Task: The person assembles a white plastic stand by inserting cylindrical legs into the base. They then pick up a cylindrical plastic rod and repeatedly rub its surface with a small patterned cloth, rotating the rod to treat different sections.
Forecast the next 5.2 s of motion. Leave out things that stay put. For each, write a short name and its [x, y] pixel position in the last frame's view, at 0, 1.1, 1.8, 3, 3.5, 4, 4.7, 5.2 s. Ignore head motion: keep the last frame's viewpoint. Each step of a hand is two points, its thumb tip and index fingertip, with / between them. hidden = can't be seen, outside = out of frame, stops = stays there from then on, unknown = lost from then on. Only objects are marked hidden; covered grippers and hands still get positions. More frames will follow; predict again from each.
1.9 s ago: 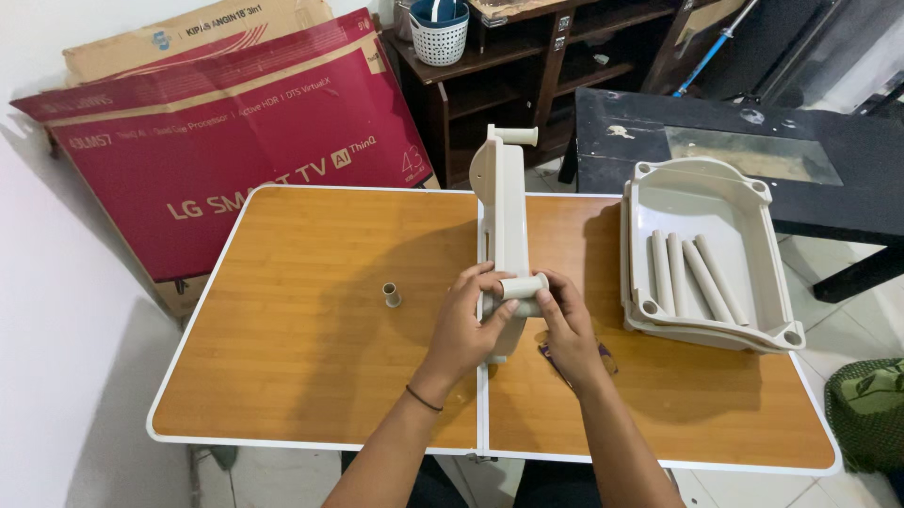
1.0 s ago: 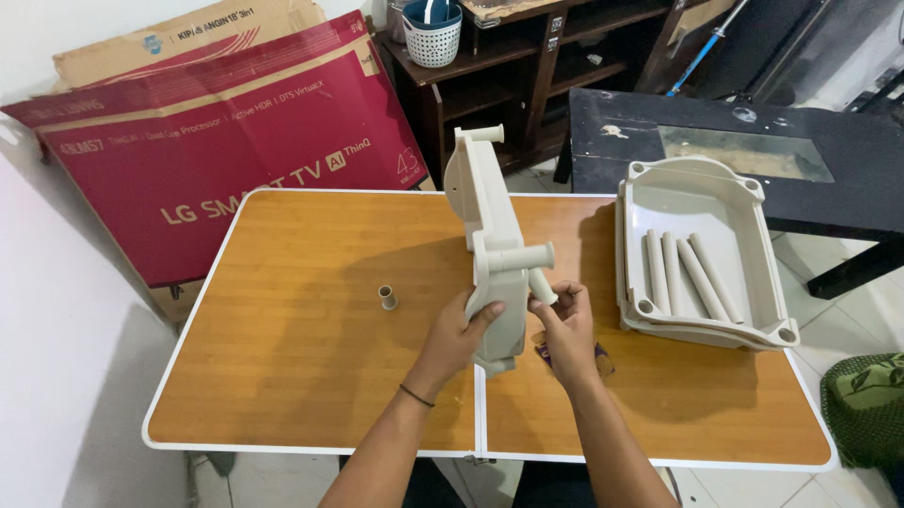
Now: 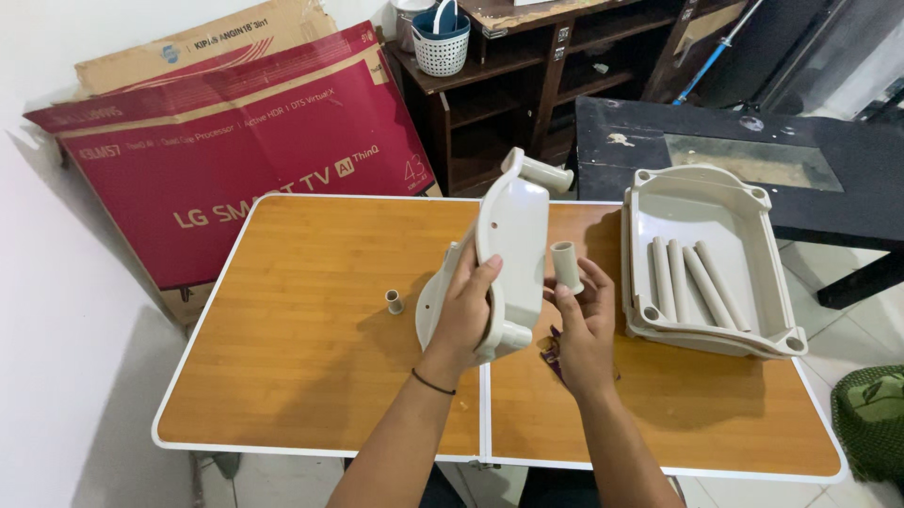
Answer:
short white plastic leg: [566, 267] [547, 313] [545, 313] [548, 320] [533, 314] [528, 301] [534, 295] [523, 292]
left hand: [495, 258]/[500, 224] [459, 242]/[476, 225] [489, 267]/[508, 260] [496, 280]/[504, 246] [485, 276]/[497, 247] [481, 263]/[494, 236] [463, 263]/[478, 268] [398, 305]/[375, 297]
right hand: [564, 290]/[575, 261] [563, 309]/[556, 298] [552, 303]/[548, 308] [566, 255]/[517, 246] [548, 261]/[512, 248] [544, 246]/[509, 237] [540, 273]/[533, 249] [531, 274]/[523, 251]

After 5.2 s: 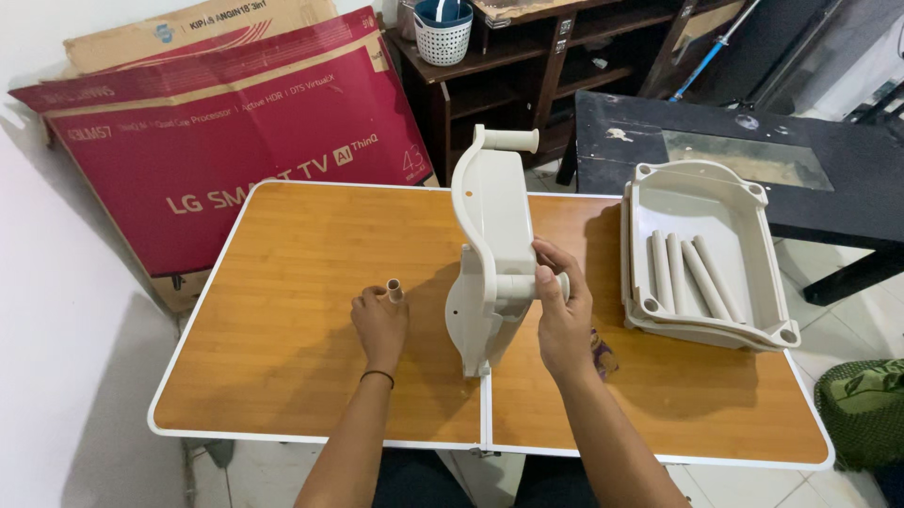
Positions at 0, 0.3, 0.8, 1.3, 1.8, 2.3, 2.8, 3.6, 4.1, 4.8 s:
white plastic tray base: [493, 247] [488, 248] [487, 250] [484, 235] [483, 236] [483, 237] [472, 259] [477, 276] [462, 255] [457, 248]
short white plastic leg: [535, 286] [532, 286] [530, 285] [516, 282] [505, 279] [495, 276] [489, 170] [477, 165] [465, 148] [462, 142]
short white plastic leg: [395, 291] [392, 293] [392, 292] [498, 274] [512, 276] [528, 257] [570, 225] [526, 262] [514, 268] [501, 308]
left hand: [403, 298]/[379, 290] [404, 313]/[389, 280] [394, 282]/[384, 279] [489, 272]/[465, 246] [502, 267]/[482, 237] [483, 341]/[482, 333] [487, 289]/[483, 280] [485, 239]/[481, 226] [472, 267]/[473, 288] [463, 258]/[474, 282]
right hand: [544, 268]/[535, 245] [539, 267]/[530, 248] [535, 267]/[527, 248] [519, 271]/[530, 239] [510, 294]/[521, 252] [518, 277]/[532, 243] [556, 245]/[552, 229] [520, 281]/[520, 270] [514, 286]/[525, 261] [519, 308]/[518, 303]

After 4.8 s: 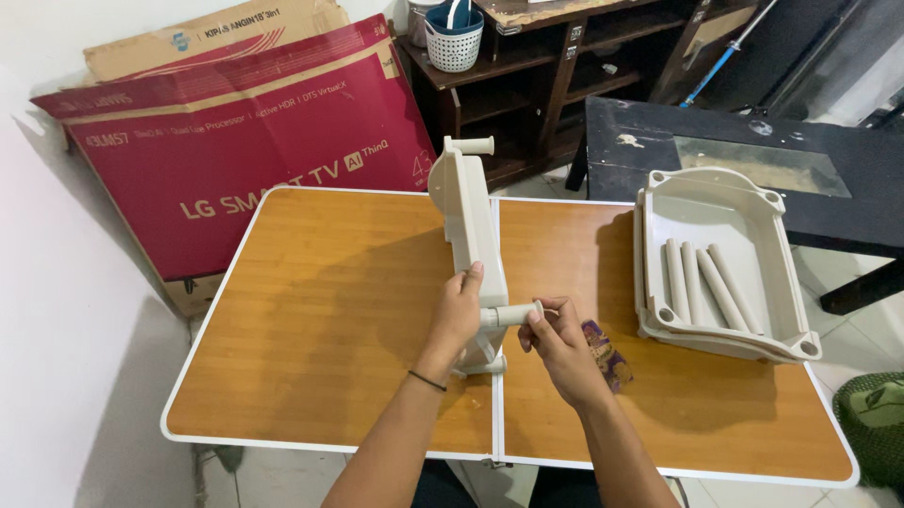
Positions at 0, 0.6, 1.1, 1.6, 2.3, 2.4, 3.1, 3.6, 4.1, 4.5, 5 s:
white plastic tray base: [470, 251] [477, 250] [475, 243] [476, 240] [483, 242] [484, 242] [488, 246] [514, 257] [497, 261] [471, 277] [435, 273]
short white plastic leg: [476, 145] [482, 144] [482, 133] [479, 131] [492, 131] [495, 131] [499, 139] [546, 153] hidden hidden hidden
short white plastic leg: [518, 315] [522, 317] [513, 318] [506, 317] [510, 320] [511, 321] [530, 317] [581, 323] [571, 343] [526, 370] [487, 363]
left hand: [477, 262]/[487, 286] [477, 265]/[500, 269] [471, 268]/[492, 267] [470, 267]/[494, 270] [476, 262]/[502, 269] [478, 266]/[502, 274] [453, 291]/[468, 309] [467, 353]/[488, 358] [443, 341]/[439, 336] [419, 341]/[382, 327] [380, 333]/[349, 320]
right hand: [534, 313]/[532, 307] [579, 255]/[541, 267] [546, 246]/[497, 245] [536, 246]/[505, 242] [536, 250]/[509, 252] [534, 254]/[512, 254] [511, 274]/[516, 251] [572, 275]/[561, 258] [580, 291]/[561, 283] [524, 331]/[523, 320] [488, 325]/[488, 320]

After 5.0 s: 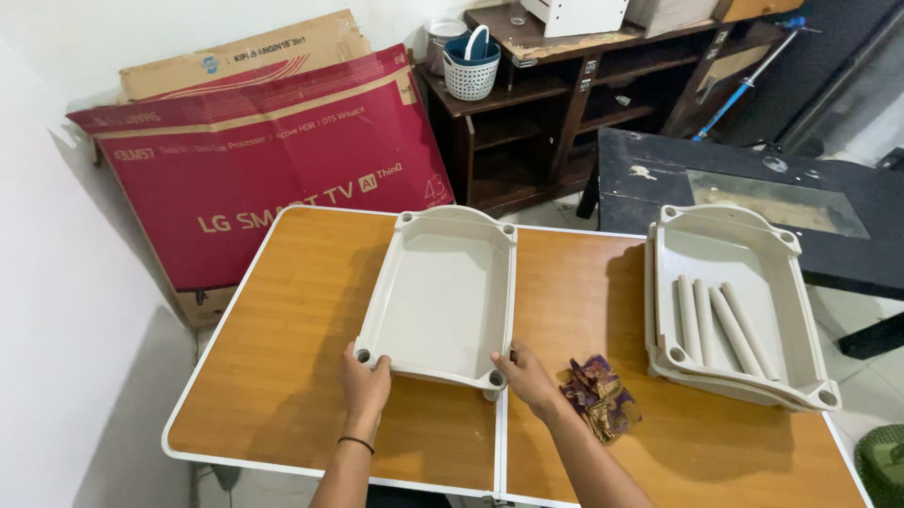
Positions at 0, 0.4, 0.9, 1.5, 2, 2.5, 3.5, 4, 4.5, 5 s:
white plastic tray base: [442, 299] [342, 282] [233, 259] [226, 233] [427, 432] stops
short white plastic leg: [492, 394] [398, 372] [309, 353] [305, 337] [358, 388] [439, 467] stops
long white plastic rod: [689, 320] [689, 320] [689, 320] [689, 320] [689, 320] [689, 320] [689, 320] [546, 297] [469, 360] [495, 390]
left hand: [385, 358]/[354, 343] [323, 354]/[273, 346] [250, 353]/[205, 347] [247, 332]/[207, 331] [305, 341]/[266, 315] [377, 359]/[365, 324] [497, 346]/[491, 319] [487, 363]/[484, 341] [477, 363]/[466, 341] [509, 389]/[511, 371]
right hand: [494, 353]/[494, 349] [417, 343]/[419, 338] [348, 336]/[352, 328] [364, 329]/[385, 317] [442, 326]/[445, 319] [475, 316]/[474, 305] [527, 333]/[533, 314] [546, 331]/[562, 324] [512, 412]/[514, 389] [596, 405]/[596, 382]

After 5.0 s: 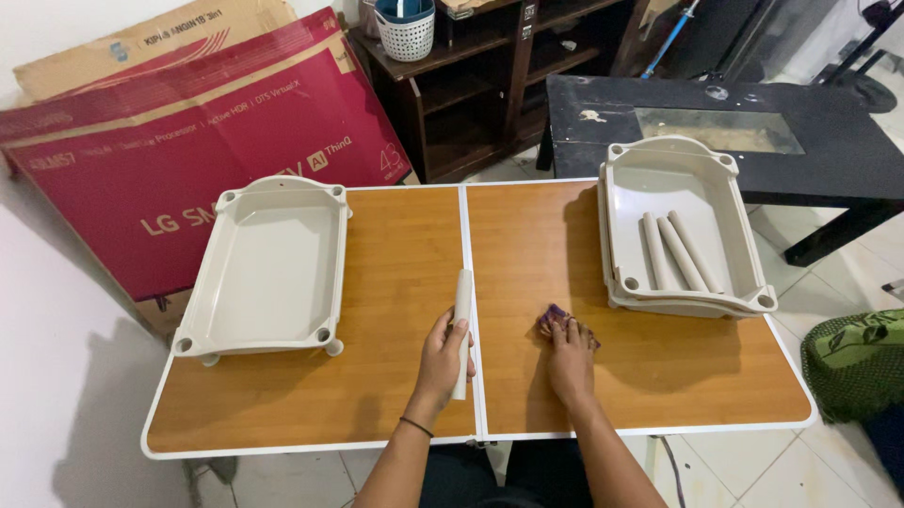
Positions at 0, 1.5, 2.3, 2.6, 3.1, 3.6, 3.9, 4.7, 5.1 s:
long white plastic rod: [462, 334] [501, 458] [493, 431] [503, 447] [516, 452] [534, 448] [539, 452] [514, 444] [527, 441]
small purple patterned cloth: [565, 327] [529, 383] [530, 378] [539, 390] [542, 408] [564, 395] [555, 389] [537, 382] [544, 393]
left hand: [464, 320]/[468, 306] [488, 381]/[504, 361] [507, 401]/[504, 347] [503, 405]/[507, 352] [499, 399]/[500, 350] [508, 408]/[511, 357] [502, 387]/[516, 353] [506, 380]/[516, 338] [504, 378]/[512, 337]
right hand: [558, 343]/[558, 321] [532, 360]/[530, 353] [529, 374]/[524, 349] [530, 377]/[523, 350] [530, 387]/[519, 359] [545, 382]/[534, 353] [533, 365]/[535, 348] [535, 357]/[540, 342] [531, 366]/[538, 351]

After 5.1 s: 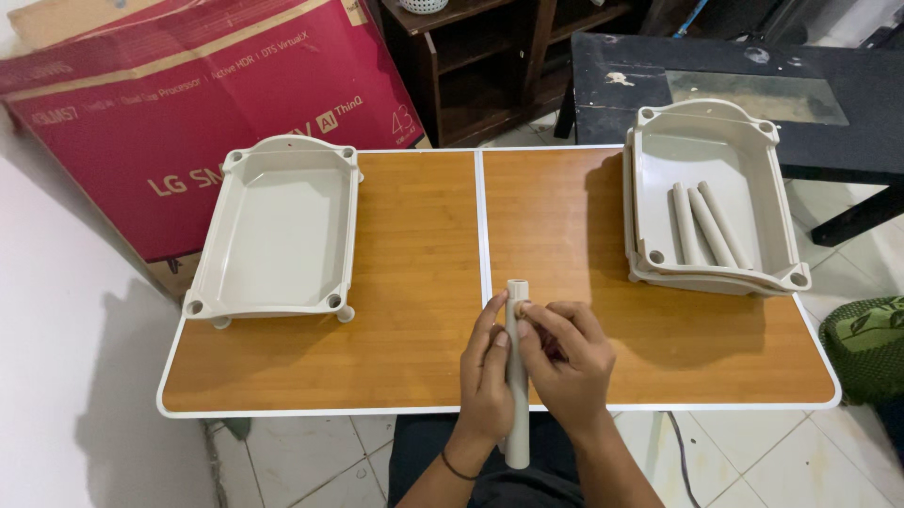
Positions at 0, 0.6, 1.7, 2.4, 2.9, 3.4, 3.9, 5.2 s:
long white plastic rod: [517, 374] [517, 367] [512, 345] [516, 348] [509, 344] [518, 348] [511, 341] [506, 331]
small purple patterned cloth: [537, 322] [541, 324] [534, 343] [537, 342] [527, 357] [538, 343] [533, 362] [533, 373]
left hand: [499, 336]/[504, 295] [499, 328]/[503, 286] [494, 309]/[494, 265] [493, 307]/[496, 265] [489, 305]/[491, 262] [494, 308]/[495, 267] [488, 299]/[490, 255] [483, 290]/[485, 246]
right hand: [525, 322]/[531, 306] [525, 323]/[533, 308] [521, 342]/[525, 322] [523, 343]/[527, 325] [520, 353]/[520, 338] [528, 345]/[531, 327] [523, 357]/[525, 341] [524, 367]/[523, 353]

